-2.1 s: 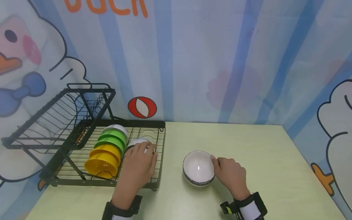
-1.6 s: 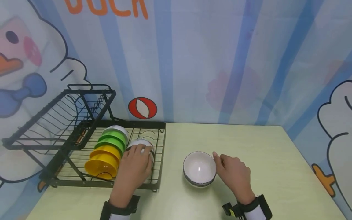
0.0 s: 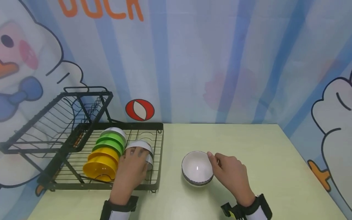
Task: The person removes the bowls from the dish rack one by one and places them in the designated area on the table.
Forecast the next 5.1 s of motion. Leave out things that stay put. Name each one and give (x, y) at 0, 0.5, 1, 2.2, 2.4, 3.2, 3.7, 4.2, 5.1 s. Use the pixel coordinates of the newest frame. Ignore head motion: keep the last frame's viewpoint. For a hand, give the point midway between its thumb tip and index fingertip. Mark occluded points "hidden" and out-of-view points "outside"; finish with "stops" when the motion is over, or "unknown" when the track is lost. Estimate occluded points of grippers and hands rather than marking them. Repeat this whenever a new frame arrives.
left hand: (150, 156) (148, 156) (146, 154) (145, 161) (145, 162) (144, 161) (137, 156) (136, 154) (138, 148)

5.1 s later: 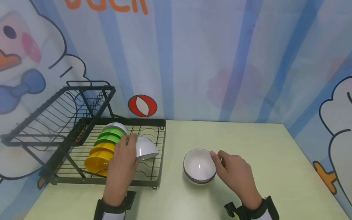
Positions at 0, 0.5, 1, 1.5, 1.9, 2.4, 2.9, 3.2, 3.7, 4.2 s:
white bowl with dark rim: (143, 149) (155, 148) (165, 150) (173, 152) (178, 155) (183, 158) (187, 159) (188, 160) (191, 163) (194, 166)
left hand: (140, 144) (152, 144) (159, 145) (165, 147) (169, 148) (171, 151) (173, 153) (174, 153) (179, 153) (183, 154)
right hand: (210, 156) (206, 157) (203, 156) (193, 158) (190, 157) (194, 157) (198, 154) (200, 153) (201, 152) (204, 151)

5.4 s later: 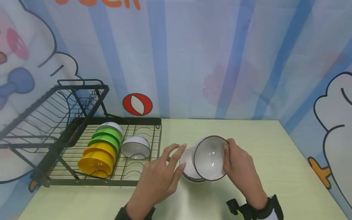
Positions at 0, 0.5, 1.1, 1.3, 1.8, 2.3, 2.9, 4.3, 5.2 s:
white bowl with dark rim: (211, 158) (220, 154) (232, 149) (237, 149) (238, 150) (237, 153) (236, 156) (234, 161) (233, 161)
left hand: (184, 152) (182, 151) (180, 151) (179, 152) (179, 154) (179, 153) (175, 151) (149, 143) (146, 145)
right hand: (219, 143) (228, 143) (241, 142) (244, 142) (245, 144) (243, 148) (243, 151) (245, 154) (237, 152)

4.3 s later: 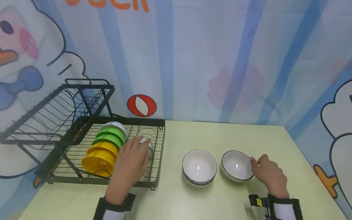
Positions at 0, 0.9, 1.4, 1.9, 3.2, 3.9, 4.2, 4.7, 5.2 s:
right hand: (249, 158) (241, 157) (236, 157) (231, 156) (223, 156) stops

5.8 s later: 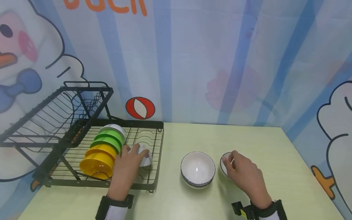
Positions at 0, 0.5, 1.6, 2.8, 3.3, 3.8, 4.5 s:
white bowl with red flower pattern: (137, 156) (138, 154) (135, 150) (151, 149) (161, 151) (167, 156) (176, 160)
left hand: (144, 155) (142, 153) (134, 146) (146, 145) (154, 146) (162, 146) (166, 150)
right hand: (222, 158) (222, 158) (226, 155) (221, 156) (214, 155) (208, 156) (204, 159)

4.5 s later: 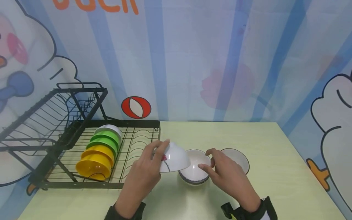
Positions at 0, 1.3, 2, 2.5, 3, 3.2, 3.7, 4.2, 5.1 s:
white bowl with red flower pattern: (172, 158) (182, 164) (189, 167) (192, 167) (193, 166) (194, 166) (203, 163) (220, 153) (236, 151)
left hand: (163, 149) (170, 155) (176, 158) (177, 159) (177, 159) (179, 159) (192, 162) (191, 162) (189, 160)
right hand: (200, 157) (198, 160) (199, 159) (201, 159) (203, 159) (204, 158) (213, 151) (227, 144) (244, 151)

